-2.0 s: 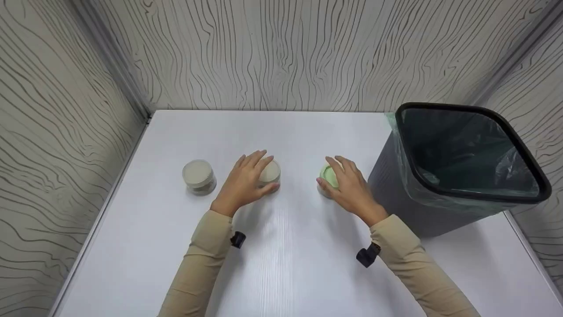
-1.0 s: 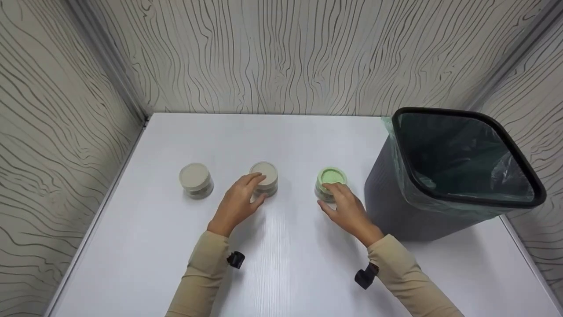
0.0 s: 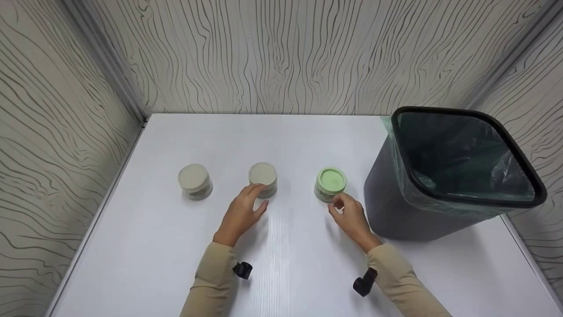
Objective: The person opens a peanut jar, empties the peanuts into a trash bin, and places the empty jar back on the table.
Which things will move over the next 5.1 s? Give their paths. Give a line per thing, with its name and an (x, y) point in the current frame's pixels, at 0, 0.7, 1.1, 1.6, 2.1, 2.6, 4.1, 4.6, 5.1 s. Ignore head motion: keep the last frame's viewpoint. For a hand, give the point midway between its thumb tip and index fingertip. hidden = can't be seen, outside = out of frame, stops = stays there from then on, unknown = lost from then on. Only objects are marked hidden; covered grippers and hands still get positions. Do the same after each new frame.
left hand: (274, 201) (280, 206) (280, 208) (284, 209) (286, 209) stops
right hand: (338, 212) (342, 211) (344, 206) (344, 200) (338, 194) stops

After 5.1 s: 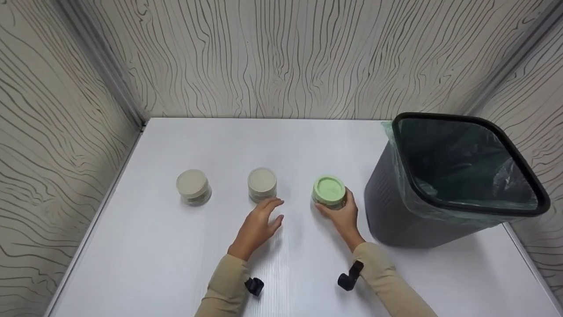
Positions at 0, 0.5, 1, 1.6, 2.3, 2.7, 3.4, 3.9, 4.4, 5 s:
clear plastic jar: (328, 196) (323, 200) (316, 207) (309, 211) (306, 216) stops
green jar lid: (329, 190) (324, 194) (316, 201) (308, 206) (303, 212) stops
left hand: (289, 217) (292, 217) (294, 216) (302, 218) (310, 221) stops
right hand: (336, 203) (331, 207) (324, 211) (317, 215) (312, 220) stops

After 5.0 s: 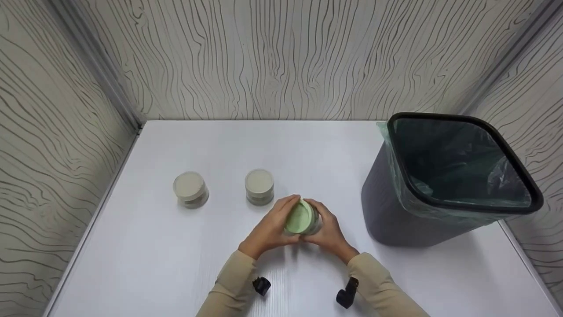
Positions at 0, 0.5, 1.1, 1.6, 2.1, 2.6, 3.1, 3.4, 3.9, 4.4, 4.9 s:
clear plastic jar: (304, 218) (307, 219) (310, 217) (316, 217) (323, 214) (328, 212) (331, 211) stops
green jar lid: (298, 217) (299, 216) (299, 214) (298, 211) (297, 210) (298, 208) (298, 206) (299, 204) (300, 202) (299, 197) (299, 193)
peanuts in shells: hidden hidden hidden (317, 214) (321, 213) (326, 212) (329, 211) (331, 210) stops
left hand: (306, 223) (308, 222) (309, 220) (308, 216) (307, 214) (308, 215) (309, 212) (309, 210) (310, 208) (310, 202) (309, 198)
right hand: (306, 224) (309, 224) (312, 224) (317, 222) (327, 221) (334, 220) (337, 219) (339, 219) stops

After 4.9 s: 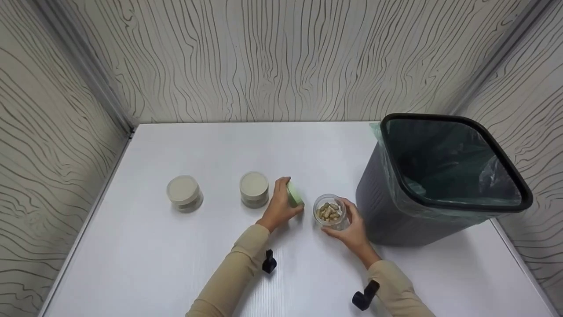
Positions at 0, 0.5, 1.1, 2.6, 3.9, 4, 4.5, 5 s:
clear plastic jar: (330, 212) (330, 213) (331, 212) (338, 207) (362, 220) (367, 221) (392, 223) (419, 219)
peanuts in shells: (329, 212) (329, 213) (330, 212) (336, 208) (360, 224) (365, 225) (389, 226) (414, 222)
left hand: (304, 199) (300, 198) (298, 199) (315, 199) (363, 212) (366, 212) (378, 206) (397, 191)
right hand: (338, 221) (337, 221) (338, 221) (345, 217) (370, 231) (375, 231) (401, 231) (427, 229)

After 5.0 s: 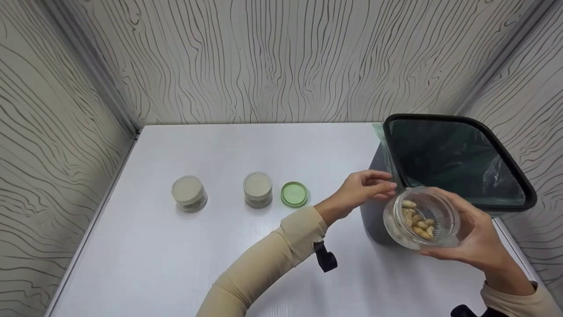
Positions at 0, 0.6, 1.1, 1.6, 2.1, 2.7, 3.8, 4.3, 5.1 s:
clear plastic jar: (421, 218) (440, 210) (461, 194) (478, 180) (479, 171) (466, 165) (463, 161) stops
peanuts in shells: (417, 221) (435, 213) (455, 195) (470, 180) (471, 170) (463, 164) (455, 164) stops
left hand: (400, 191) (410, 186) (409, 193) stops
right hand: (430, 228) (448, 220) (464, 205) (482, 190) (482, 182) (477, 170) stops

